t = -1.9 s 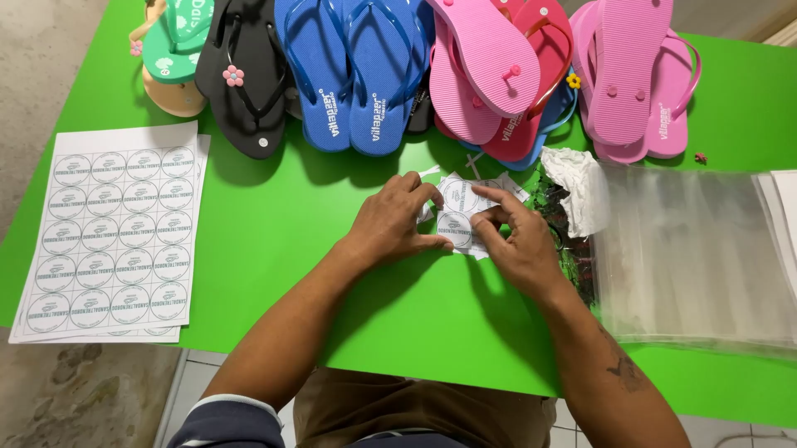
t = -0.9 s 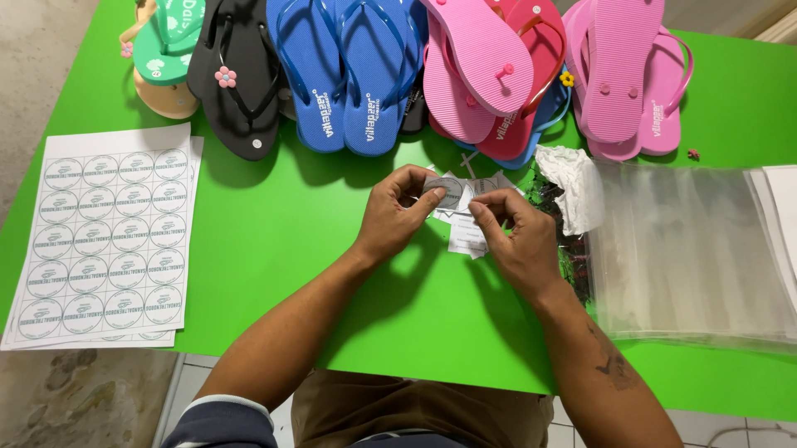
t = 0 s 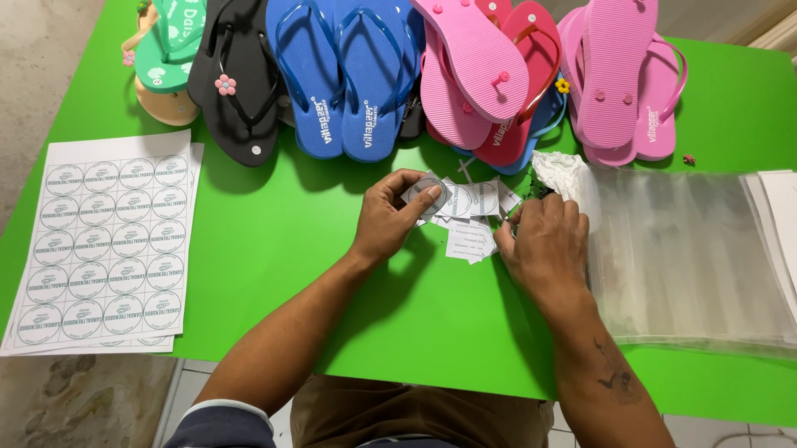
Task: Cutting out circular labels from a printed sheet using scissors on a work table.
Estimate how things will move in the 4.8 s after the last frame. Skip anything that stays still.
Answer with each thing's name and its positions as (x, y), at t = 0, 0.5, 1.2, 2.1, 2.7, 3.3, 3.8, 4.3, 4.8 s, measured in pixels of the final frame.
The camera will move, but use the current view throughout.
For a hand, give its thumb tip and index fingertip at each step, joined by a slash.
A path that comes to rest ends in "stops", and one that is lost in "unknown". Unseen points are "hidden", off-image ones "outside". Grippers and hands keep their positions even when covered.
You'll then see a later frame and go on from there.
black-handled scissors: (508, 221) (472, 238) (448, 214) (498, 206) (456, 225) (450, 229) stops
square paper label with round logo: (426, 195) (456, 221) (431, 197) (443, 201) (423, 183) stops
left hand: (440, 189)/(436, 183) (466, 212)/(466, 205) (443, 182)/(443, 180) (458, 209)/(451, 180) (440, 188)/(431, 167) (437, 185)/(428, 169) stops
right hand: (509, 226)/(522, 225) (477, 219)/(475, 208) (455, 227)/(467, 212) (469, 219)/(495, 202) (449, 240)/(443, 267) (443, 245)/(444, 273) (442, 244)/(444, 274) (439, 244)/(447, 277) (439, 245)/(449, 277)

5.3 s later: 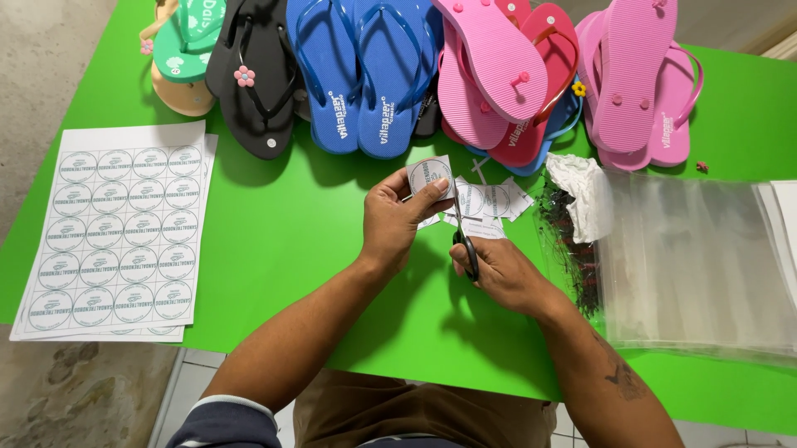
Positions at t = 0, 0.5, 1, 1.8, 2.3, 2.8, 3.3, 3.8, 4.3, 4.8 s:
black-handled scissors: (460, 229) (460, 228) (462, 226) (463, 226) (465, 225) (467, 222) (470, 221) (473, 219) (481, 215) (501, 205)
square paper label with round logo: (431, 179) (430, 179) (435, 181) (435, 181) (438, 185) (442, 187) (445, 190) (448, 192) (443, 189) (411, 178)
left hand: (449, 180)/(437, 166) (448, 180)/(436, 167) (454, 185)/(443, 170) (452, 185)/(442, 172) (456, 188)/(446, 174) (461, 191)/(451, 174) (463, 194)/(453, 173) (465, 199)/(455, 174) (459, 194)/(449, 172) (403, 172)/(412, 165)
right hand: (451, 243)/(459, 275) (451, 242)/(460, 275) (453, 239)/(459, 273) (451, 241)/(459, 274) (452, 240)/(461, 272) (454, 239)/(462, 271) (457, 236)/(461, 268) (460, 231)/(462, 267) (464, 227)/(467, 258) (492, 224)/(514, 231)

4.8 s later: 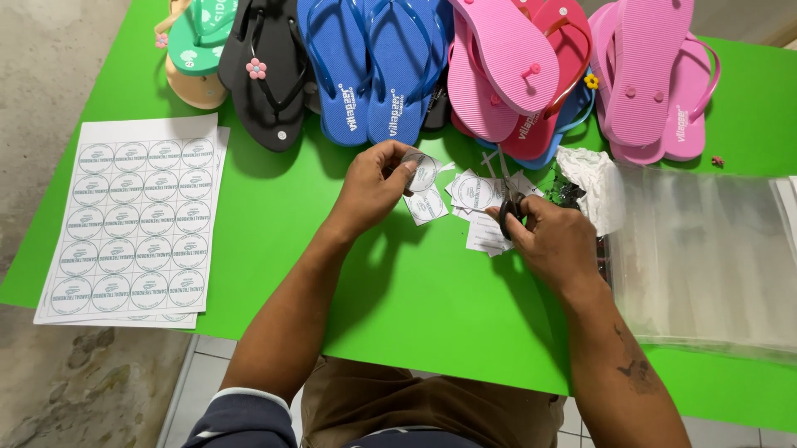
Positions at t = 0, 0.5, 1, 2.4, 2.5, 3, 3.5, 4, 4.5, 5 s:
black-handled scissors: (509, 197) (501, 213) (510, 216) stops
square paper label with round logo: (420, 171) (448, 195) (489, 196) (494, 191) (485, 197) (482, 205) (468, 203) (393, 199) (407, 200) (402, 198)
square paper label with round logo: (426, 205) (426, 205) (434, 205) (457, 189) (458, 195) (463, 203) hidden hidden hidden hidden
left hand: (411, 165)/(421, 158) (447, 183)/(446, 148) (424, 183)/(445, 176) (442, 197)/(457, 161) (447, 200)/(462, 164) (468, 209)/(469, 168) (459, 199)/(462, 166) (373, 195)/(384, 179) (404, 204)/(393, 175) (405, 198)/(383, 173)
right hand: (500, 217)/(522, 225) (503, 236)/(521, 226) (501, 197)/(505, 201) (507, 195)/(514, 203) (496, 200)/(509, 203) (493, 202)/(510, 181) (490, 200)/(495, 191) (502, 198)/(499, 193) (515, 189)/(511, 186) (514, 193)/(510, 189)

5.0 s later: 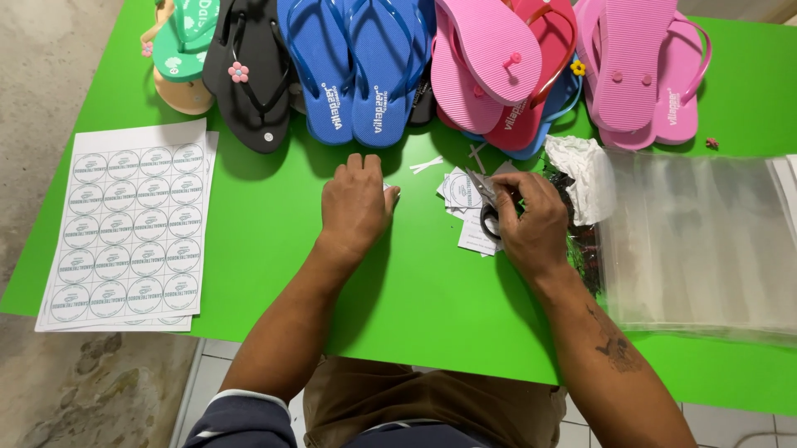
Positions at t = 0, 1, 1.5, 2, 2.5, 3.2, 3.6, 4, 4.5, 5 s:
square paper label with round logo: (462, 190) (462, 190) (462, 190) (462, 190) (462, 187) (481, 178) (484, 183) (488, 180) (486, 181) (478, 183)
left hand: (395, 194)/(371, 170) (440, 204)/(442, 167) (435, 201)/(439, 165) (441, 207)/(440, 164) (467, 188)/(449, 165) (473, 195)/(457, 161) (475, 188)/(472, 193) (474, 190)/(476, 192) (472, 186)/(470, 182) (467, 182)/(463, 181)
right hand: (500, 184)/(496, 181) (477, 202)/(490, 186) (480, 202)/(489, 187) (478, 204)/(488, 187) (476, 204)/(488, 186) (489, 181)/(488, 188) (555, 171)/(503, 187) (504, 171)/(495, 192) stops

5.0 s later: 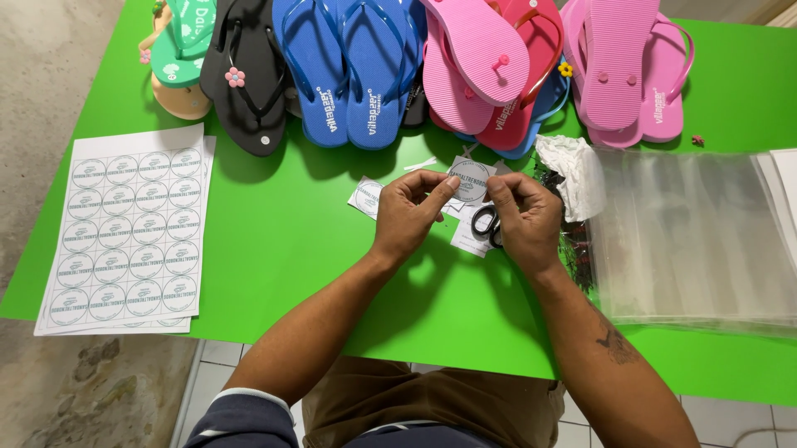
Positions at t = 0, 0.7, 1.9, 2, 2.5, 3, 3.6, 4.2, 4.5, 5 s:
square paper label with round logo: (470, 180) (383, 174) (374, 193) stops
square paper label with round logo: hidden (456, 188) (456, 188) (456, 188) (456, 188) (456, 188) (471, 175) (469, 185) (464, 180) (472, 187)
left hand: (460, 180)/(456, 180) (368, 169)/(368, 168) (384, 216)/(353, 182) (382, 209)/(353, 181) (390, 184)/(368, 176) (447, 202)/(425, 183) (458, 187)/(448, 186) (469, 189)/(459, 192) (462, 183)/(452, 194) (469, 187)/(466, 197)
right hand: (491, 174)/(480, 191) (482, 183)/(478, 191) (478, 184)/(478, 193) (476, 184)/(477, 193) (506, 170)/(496, 179) (468, 198)/(489, 181) (466, 190)/(494, 170) (505, 170)/(490, 183) (521, 168)/(490, 177) (493, 175)/(490, 185)

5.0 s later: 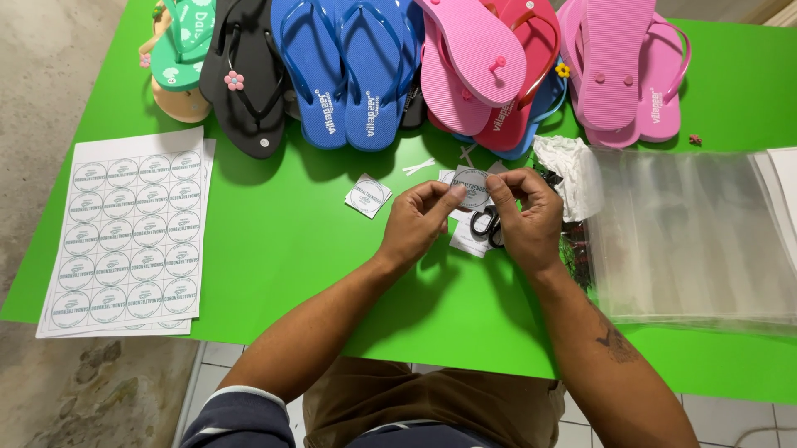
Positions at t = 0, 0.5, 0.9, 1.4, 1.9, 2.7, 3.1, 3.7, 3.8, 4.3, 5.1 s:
square paper label with round logo: (470, 188) (471, 190) (467, 190) (468, 191) (381, 161) (369, 195) stops
square paper label with round logo: hidden hidden hidden hidden (458, 186) (458, 186) (458, 186) (458, 186) (460, 184) (463, 187) (483, 190)
left hand: (467, 188)/(464, 198) (456, 186)/(454, 192) (457, 186)/(453, 191) (456, 186)/(452, 193) (369, 157)/(366, 160) (357, 187)/(342, 188) (414, 177)/(391, 182) (458, 186)/(443, 163) (455, 189)/(446, 166) (452, 179)/(447, 176) (472, 200)/(467, 204)
right hand: (490, 176)/(488, 186) (500, 170)/(485, 194) (487, 178)/(482, 193) (488, 175)/(484, 178) (489, 174)/(480, 183) (493, 173)/(484, 182) (496, 170)/(490, 179) (468, 195)/(488, 177) (467, 195)/(486, 178) (476, 187)/(489, 172) (536, 160)/(486, 171)

